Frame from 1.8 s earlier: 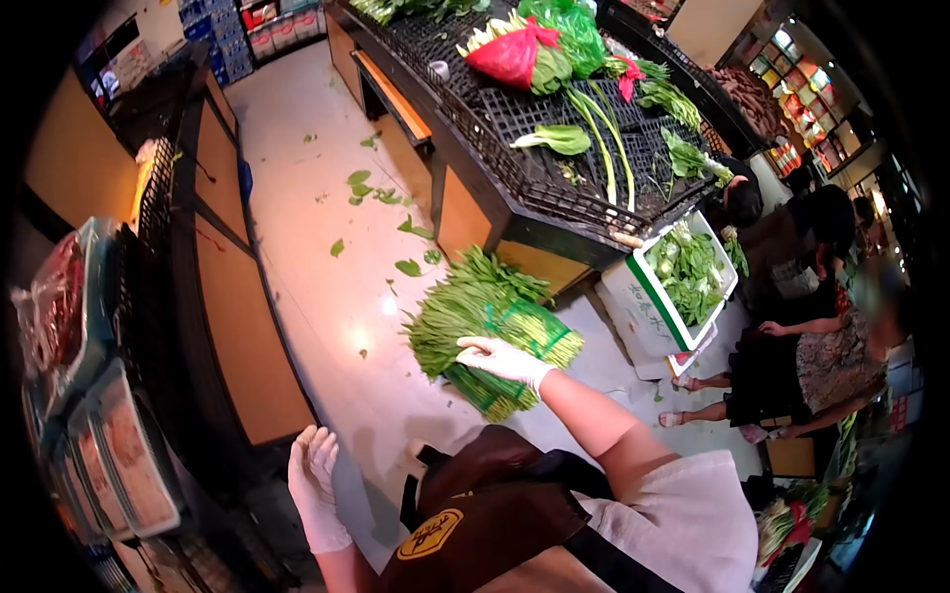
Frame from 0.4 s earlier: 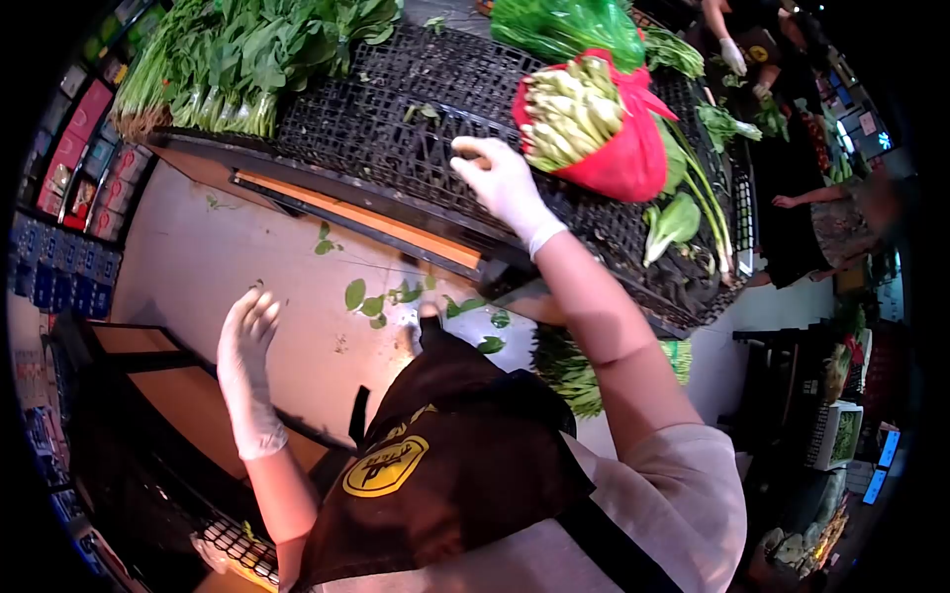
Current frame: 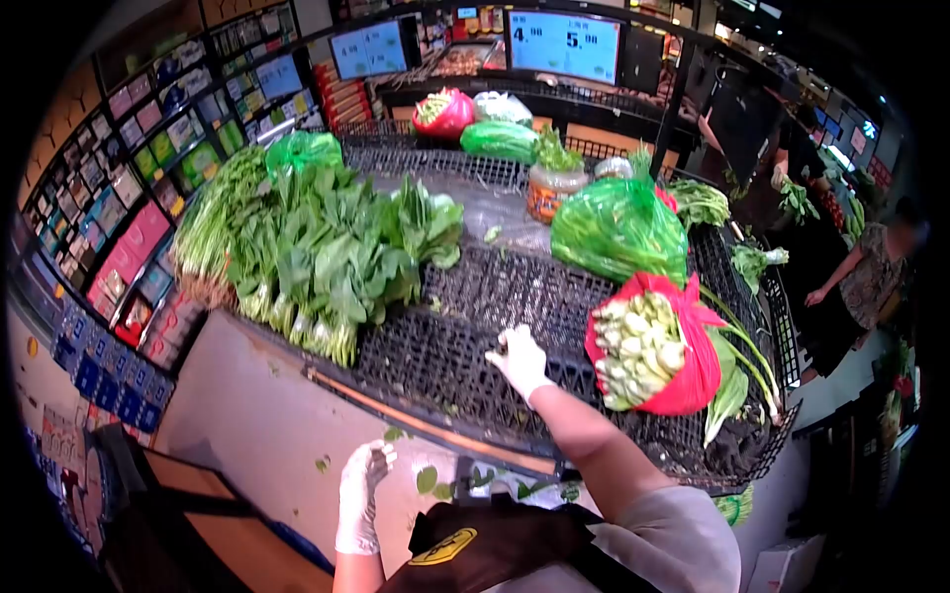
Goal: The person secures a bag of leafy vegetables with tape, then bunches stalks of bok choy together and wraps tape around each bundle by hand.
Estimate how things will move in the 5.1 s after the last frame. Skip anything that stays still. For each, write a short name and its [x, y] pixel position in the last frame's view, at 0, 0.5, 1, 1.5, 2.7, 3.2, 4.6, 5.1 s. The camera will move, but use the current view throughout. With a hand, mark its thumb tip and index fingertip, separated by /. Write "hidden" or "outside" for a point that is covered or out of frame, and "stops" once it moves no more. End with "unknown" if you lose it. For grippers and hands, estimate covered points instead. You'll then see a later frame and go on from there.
red plastic bag of bok choy: [653, 348] [653, 348] [653, 348] [653, 348] [660, 357] [714, 359] [655, 348] [660, 353]
left hand: [365, 451]/[379, 446] [365, 355]/[383, 359] [442, 353]/[459, 365] [504, 373]/[516, 385] [569, 396]/[575, 401] [576, 362]/[573, 356] [668, 318]/[656, 310] [670, 321]/[669, 315]
right hand: [490, 357]/[503, 345] [503, 350]/[507, 345] [555, 445]/[561, 434] [645, 556]/[647, 553] [677, 314]/[679, 310] [749, 312]/[755, 300] [699, 330]/[703, 326] [667, 326]/[670, 311]

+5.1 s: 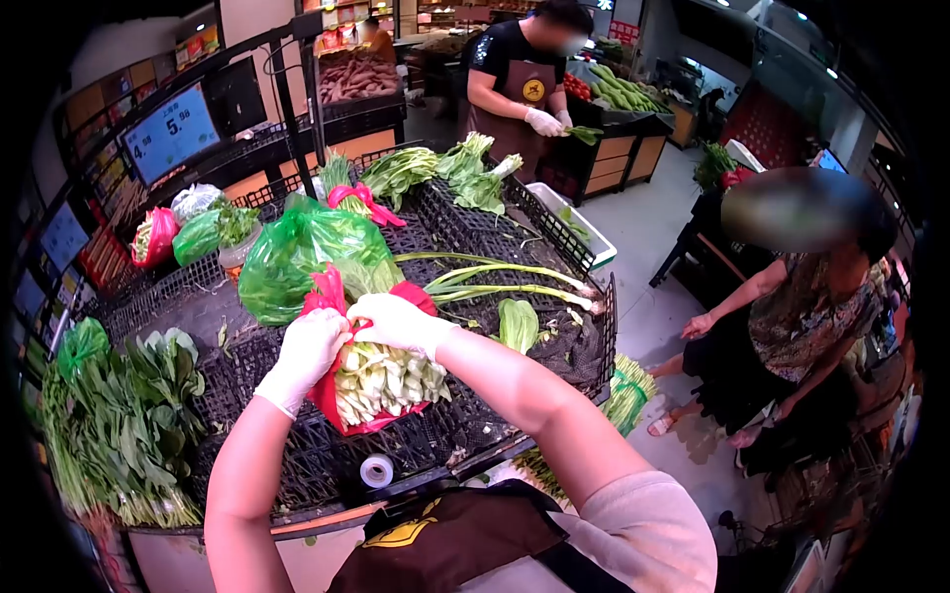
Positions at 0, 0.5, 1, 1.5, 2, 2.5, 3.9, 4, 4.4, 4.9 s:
red plastic bag of bok choy: [378, 363] [377, 360] [357, 360] [371, 360] [375, 367] [378, 364] [367, 361] [365, 365] [372, 355] [385, 355]
left hand: [349, 338]/[344, 334] [316, 295]/[311, 298] [303, 285]/[308, 284] [333, 320]/[337, 311] [337, 311]/[330, 303] [329, 320]/[332, 314] [290, 273]/[298, 261] [309, 298]/[308, 281] [301, 311]/[297, 299] [290, 371]/[286, 357]
right hand: [357, 341]/[352, 324] [357, 332]/[360, 324] [362, 322]/[359, 314] [358, 325]/[356, 324] [352, 342]/[360, 327] [356, 301]/[360, 304] [364, 329]/[362, 313] [365, 325]/[364, 309] [432, 237]/[435, 229] [536, 275]/[542, 266]

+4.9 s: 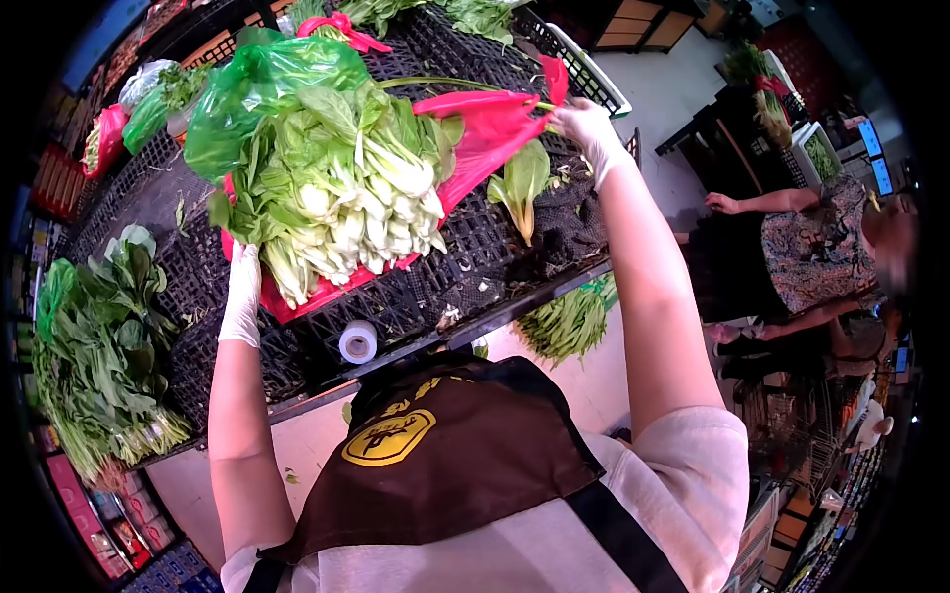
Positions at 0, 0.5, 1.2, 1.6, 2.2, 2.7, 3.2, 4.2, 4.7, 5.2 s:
bunch of bok choy: [521, 185] [533, 195] [305, 384] [205, 426] [206, 433] [143, 400] [174, 426] [215, 405] [200, 411] [132, 409]
left hand: [252, 236]/[247, 221] [219, 300]/[189, 277] [326, 343]/[328, 316] [193, 389]/[198, 371] [215, 386]/[223, 369] [127, 367]/[117, 298] [183, 375]/[195, 327] [209, 356]/[212, 342] [187, 364]/[190, 346] [110, 374]/[129, 319]
right hand: [557, 113]/[564, 103] [539, 212]/[550, 214] [365, 128]/[349, 116] [381, 203]/[367, 177] [327, 218]/[373, 184] [139, 305]/[145, 279] [127, 363]/[139, 346] [293, 215]/[309, 180] [234, 69]/[273, 67] [103, 377]/[113, 349]

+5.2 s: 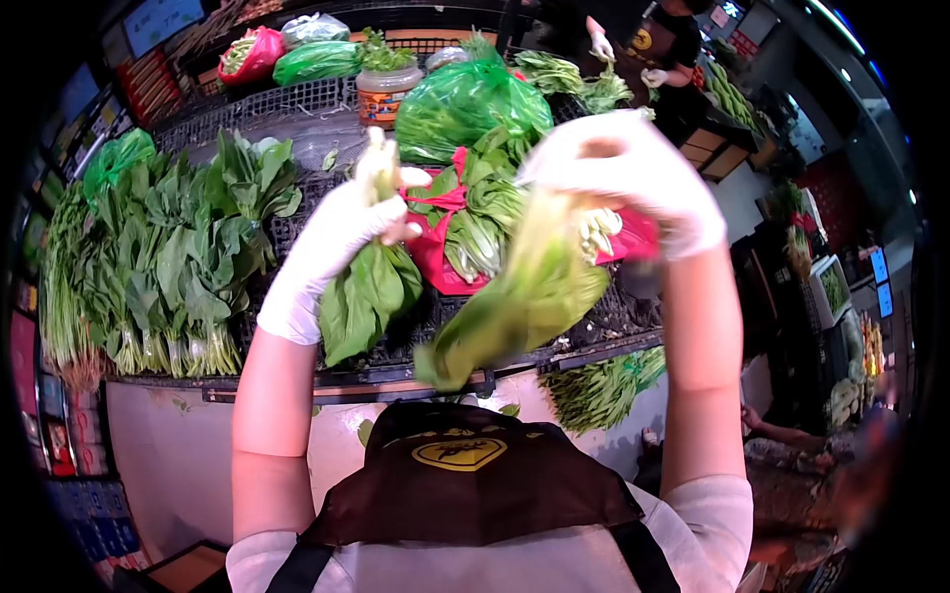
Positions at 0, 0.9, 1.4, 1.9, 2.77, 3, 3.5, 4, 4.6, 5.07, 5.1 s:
bunch of bok choy: [371, 259] [429, 292] [444, 293] [439, 300] [407, 313] [411, 314] [420, 318] [443, 242] [499, 176] [451, 223] [451, 225]
left hand: [408, 201]/[424, 181] [441, 260]/[434, 240] [472, 279]/[460, 233] [454, 307]/[443, 269] [424, 313]/[416, 270] [429, 313]/[418, 271] [438, 322]/[432, 280] [481, 260]/[472, 229] [516, 190]/[493, 127] [453, 188]/[426, 148] [454, 190]/[429, 150]
right hand: [548, 183]/[536, 177] [558, 235]/[589, 221] [619, 189]/[619, 171] [449, 252]/[431, 248] [534, 216]/[539, 204] [533, 205]/[530, 202] [563, 157]/[562, 161] [579, 187]/[574, 186] [566, 187]/[535, 154] [457, 211]/[486, 150] [457, 210]/[484, 152]

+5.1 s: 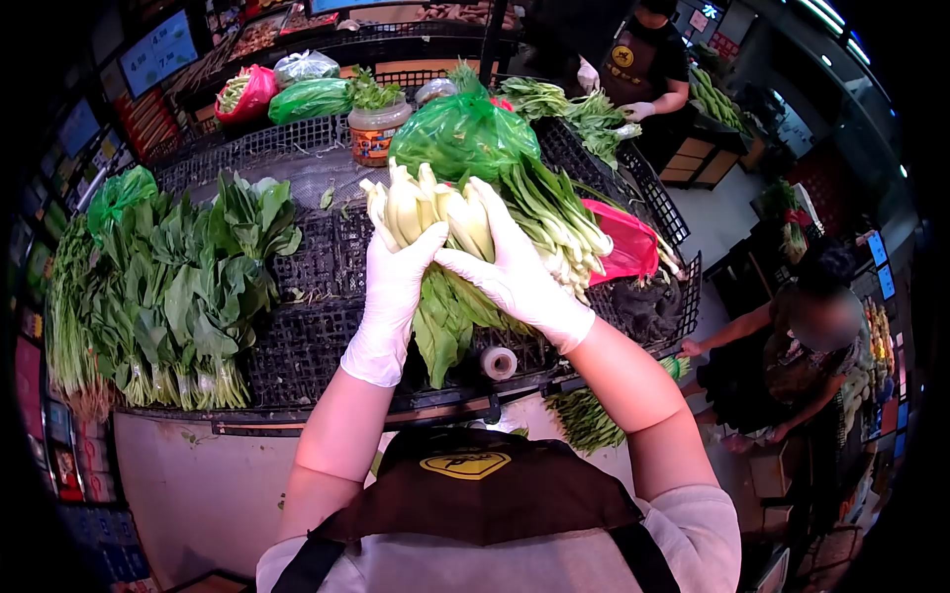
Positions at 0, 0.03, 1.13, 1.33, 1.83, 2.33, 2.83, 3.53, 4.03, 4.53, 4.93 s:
bunch of bok choy: [441, 259] [441, 261] [461, 282] [462, 281] [471, 334] [532, 419] [504, 491] [486, 463] [584, 479] [518, 425] [406, 368]
left hand: [440, 227]/[414, 189] [441, 229]/[417, 191] [488, 275]/[462, 236] [475, 294]/[459, 241] [495, 386]/[476, 289] [555, 469]/[527, 364] [510, 481]/[508, 462] [499, 455]/[498, 425] [603, 459]/[570, 407] [545, 436]/[511, 352] [410, 352]/[400, 315]
right hand: [445, 249]/[469, 188] [445, 248]/[468, 190] [448, 298]/[481, 200] [448, 301]/[482, 206] [450, 338]/[486, 260] [510, 433]/[560, 356] [492, 462]/[489, 450] [467, 446]/[485, 415] [596, 455]/[599, 431] [539, 389]/[522, 345] [526, 267]/[553, 238]

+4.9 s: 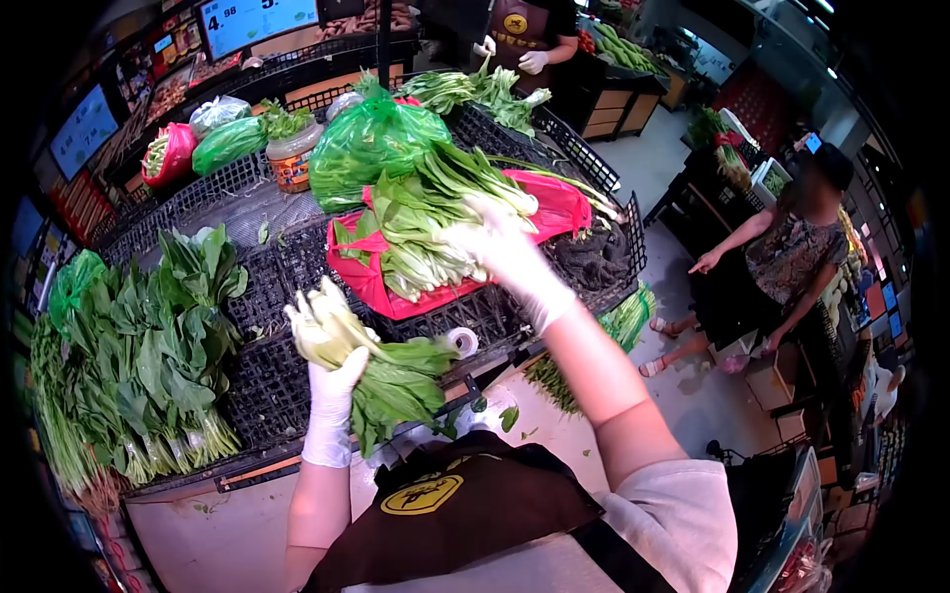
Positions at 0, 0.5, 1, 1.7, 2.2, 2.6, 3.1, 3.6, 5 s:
bunch of bok choy: [364, 363] [349, 322] [377, 252] [343, 270] [385, 306] [404, 323] [439, 303] [364, 324] [357, 340]
roll of clear tape: [462, 342] [462, 342] [462, 342] hidden hidden hidden hidden hidden [428, 272]
left hand: [363, 345]/[346, 315] [347, 310]/[322, 284] [412, 283]/[356, 215] [392, 279]/[340, 240] [355, 295]/[356, 260] [382, 290]/[355, 262] [377, 252]/[391, 259] [394, 333]/[343, 295] [316, 340]/[363, 278]
right hand: [448, 238]/[471, 206] [527, 133]/[536, 120] [374, 168]/[362, 136] [323, 240]/[306, 203] [341, 273]/[322, 210] [391, 267]/[357, 259] [455, 248]/[412, 234] [327, 326]/[327, 260] [439, 280]/[425, 228]

